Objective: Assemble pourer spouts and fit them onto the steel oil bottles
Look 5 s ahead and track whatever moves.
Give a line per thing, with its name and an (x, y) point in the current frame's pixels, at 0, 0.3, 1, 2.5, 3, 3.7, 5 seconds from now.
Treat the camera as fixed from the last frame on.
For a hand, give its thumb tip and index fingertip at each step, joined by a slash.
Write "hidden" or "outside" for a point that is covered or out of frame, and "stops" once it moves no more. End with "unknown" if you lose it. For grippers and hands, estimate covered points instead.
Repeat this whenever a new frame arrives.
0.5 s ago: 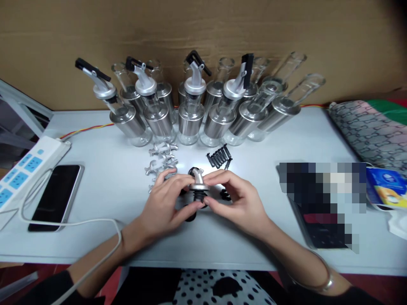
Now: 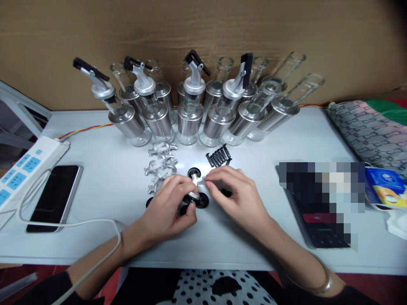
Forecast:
silver pourer spout with black stopper: (193, 190) (192, 191) (187, 195) (200, 198) (197, 198) (194, 201) (192, 199)
black spout lever: (228, 163) (230, 165) (234, 170) (209, 183) (206, 184) (205, 189) (215, 194)
left hand: (191, 200)/(199, 194) (184, 199)/(195, 198) (188, 201)/(194, 186) (194, 202)/(212, 182) (190, 203)/(204, 172) (189, 207)/(207, 182) (187, 203)/(199, 169)
right hand: (209, 182)/(205, 185) (219, 174)/(218, 177) (231, 169)/(226, 164) (210, 184)/(213, 183) (205, 188)/(209, 186) (203, 197)/(206, 187) (218, 187)/(226, 212)

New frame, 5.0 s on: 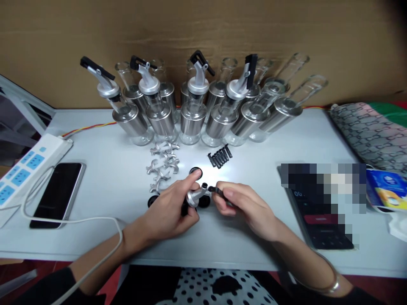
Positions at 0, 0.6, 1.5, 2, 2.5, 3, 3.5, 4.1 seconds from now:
silver pourer spout with black stopper: (194, 197) (194, 199) (195, 203) (194, 201) (192, 205) (201, 212) hidden hidden
black spout lever: (218, 192) (208, 186) (206, 192) (202, 188) (198, 189) (207, 189) hidden hidden
steel and glass oil bottle: (249, 118) (249, 118) (249, 118) (249, 118) (249, 118) (249, 118) (249, 118) (322, 151)
left hand: (189, 202)/(202, 168) (190, 203)/(201, 171) (190, 207)/(206, 185) (190, 207)/(204, 182) (193, 211)/(198, 180) (202, 218)/(207, 184) (203, 230)/(231, 228) (223, 253)/(219, 187)
right hand: (220, 186)/(228, 211) (214, 182)/(222, 207) (205, 186)/(216, 212) (200, 186)/(211, 212) (205, 196)/(197, 202) (206, 203)/(196, 212) (261, 108)/(267, 98) unknown

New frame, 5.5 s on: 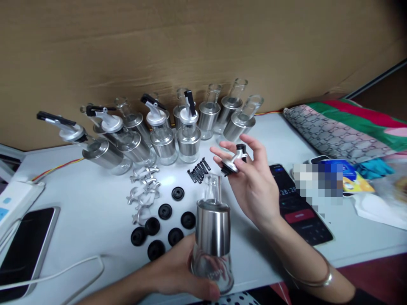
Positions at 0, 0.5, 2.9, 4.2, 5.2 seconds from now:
silver pourer spout with black stopper: (231, 162) (222, 168) (228, 114) (228, 110) (228, 110)
black spout lever: (242, 150) (227, 152) (236, 98) (234, 94) (234, 94)
steel and glass oil bottle: (213, 230) (216, 234) (217, 144) (214, 140) (214, 140)
silver pourer spout body: hidden hidden (149, 192) (155, 191) (191, 212)
left hand: (225, 302)/(225, 258) outside/(221, 266) (216, 261)/(216, 231) (200, 234)/(214, 233) (193, 218)/(200, 233)
right hand: (235, 156)/(239, 139) (227, 158)/(220, 144) (206, 127)/(222, 81) (163, 192)/(168, 192) (206, 202)/(209, 205)

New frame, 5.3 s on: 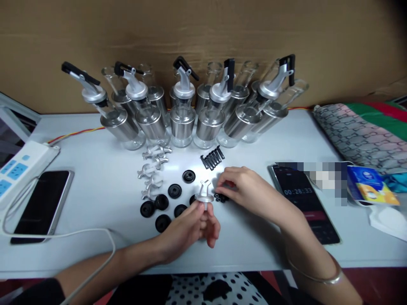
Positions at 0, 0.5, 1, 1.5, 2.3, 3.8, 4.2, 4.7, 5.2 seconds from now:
silver pourer spout body: (205, 193) (205, 193) (203, 192) (204, 194) (206, 201) (221, 197) (225, 178) (216, 178) (210, 181)
small black spout tip cap: hidden (215, 177) (214, 178) (212, 181) (214, 185) (228, 184) (240, 169) (231, 168) (224, 172)
black ribbed rubber stopper: (194, 200) (194, 200) (194, 200) (194, 200) (194, 200) (203, 196) (206, 196) (206, 198) (200, 194)
left hand: (205, 199)/(209, 216) (205, 200)/(209, 217) (203, 201)/(209, 218) (203, 201)/(206, 220) (208, 211)/(208, 227) (200, 205)/(211, 199) (199, 203)/(206, 199) (199, 207)/(202, 203) (197, 204)/(203, 176)
right hand: (215, 187)/(217, 190) (218, 177)/(215, 179) (216, 176)/(209, 176) (210, 175)/(207, 180) (211, 181)/(203, 192) (226, 178)/(212, 193) (239, 161)/(223, 169) (229, 161)/(218, 169) (223, 166)/(213, 172)

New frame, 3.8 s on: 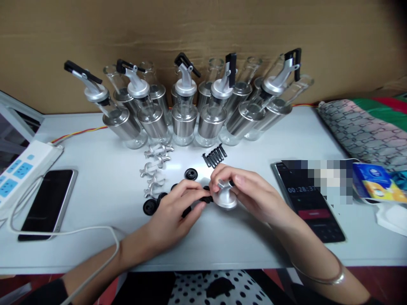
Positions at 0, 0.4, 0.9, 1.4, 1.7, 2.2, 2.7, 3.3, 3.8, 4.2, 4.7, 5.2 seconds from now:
silver pourer spout body: (225, 195) (229, 175) (219, 176) (213, 178) (214, 183) (211, 183) (210, 187) (196, 181) (195, 185) (194, 190) (196, 192) (191, 180)
small black spout tip cap: (231, 182) (243, 167) (234, 166) (227, 170) (226, 172) (222, 174) (220, 177) hidden hidden hidden hidden hidden
black ribbed rubber stopper: (206, 194) (208, 194) (208, 196) (203, 192) (205, 197) (203, 196) (201, 200) (196, 187) (197, 192) (196, 197) (199, 200) (191, 195)
left hand: (202, 203)/(214, 197) (202, 201)/(209, 197) (202, 205)/(205, 201) (200, 202)/(206, 173) (201, 207)/(215, 177) (199, 204)/(208, 184) (195, 205)/(208, 185) (194, 192)/(202, 173) (194, 197)/(189, 198) (192, 204)/(187, 203) (195, 203)/(189, 205) (194, 197)/(201, 187)
right hand: (229, 176)/(215, 191) (242, 158)/(226, 167) (232, 159)/(220, 167) (226, 164)/(216, 170) (224, 166)/(215, 172) (221, 168)/(212, 174) (220, 171)/(211, 179) (201, 194)/(198, 179) (204, 200)/(195, 185) (204, 206)/(195, 192) (203, 207)/(201, 194) (204, 192)/(196, 185)

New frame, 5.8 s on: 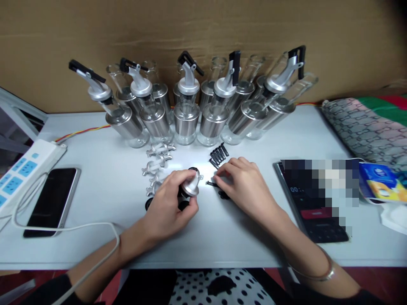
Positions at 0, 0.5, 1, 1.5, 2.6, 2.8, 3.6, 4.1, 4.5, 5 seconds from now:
silver pourer spout body: (192, 186) (193, 187) (197, 192) (197, 192) (197, 192) (197, 193) (197, 192) (197, 193) (199, 197) (199, 202)
black ribbed rubber stopper: (185, 194) (185, 196) (186, 203) (187, 204) (187, 204) (187, 205) (187, 202) (187, 202) (188, 207) (186, 209)
left hand: (189, 192)/(198, 173) (188, 195)/(200, 164) (189, 197)/(207, 171) (190, 196)/(210, 177) (190, 196)/(211, 171) (191, 196)/(210, 170) (190, 197)/(207, 175) (189, 197)/(205, 174) (190, 200)/(209, 180) (190, 205)/(207, 184)
right hand: (217, 176)/(217, 179) (217, 179)/(217, 180) (210, 180)/(213, 182) (208, 184)/(213, 185) (207, 185)/(217, 188) (206, 188)/(217, 191) (204, 190)/(210, 184) (207, 187)/(209, 184) (207, 188)/(203, 192) (208, 201)/(204, 192)

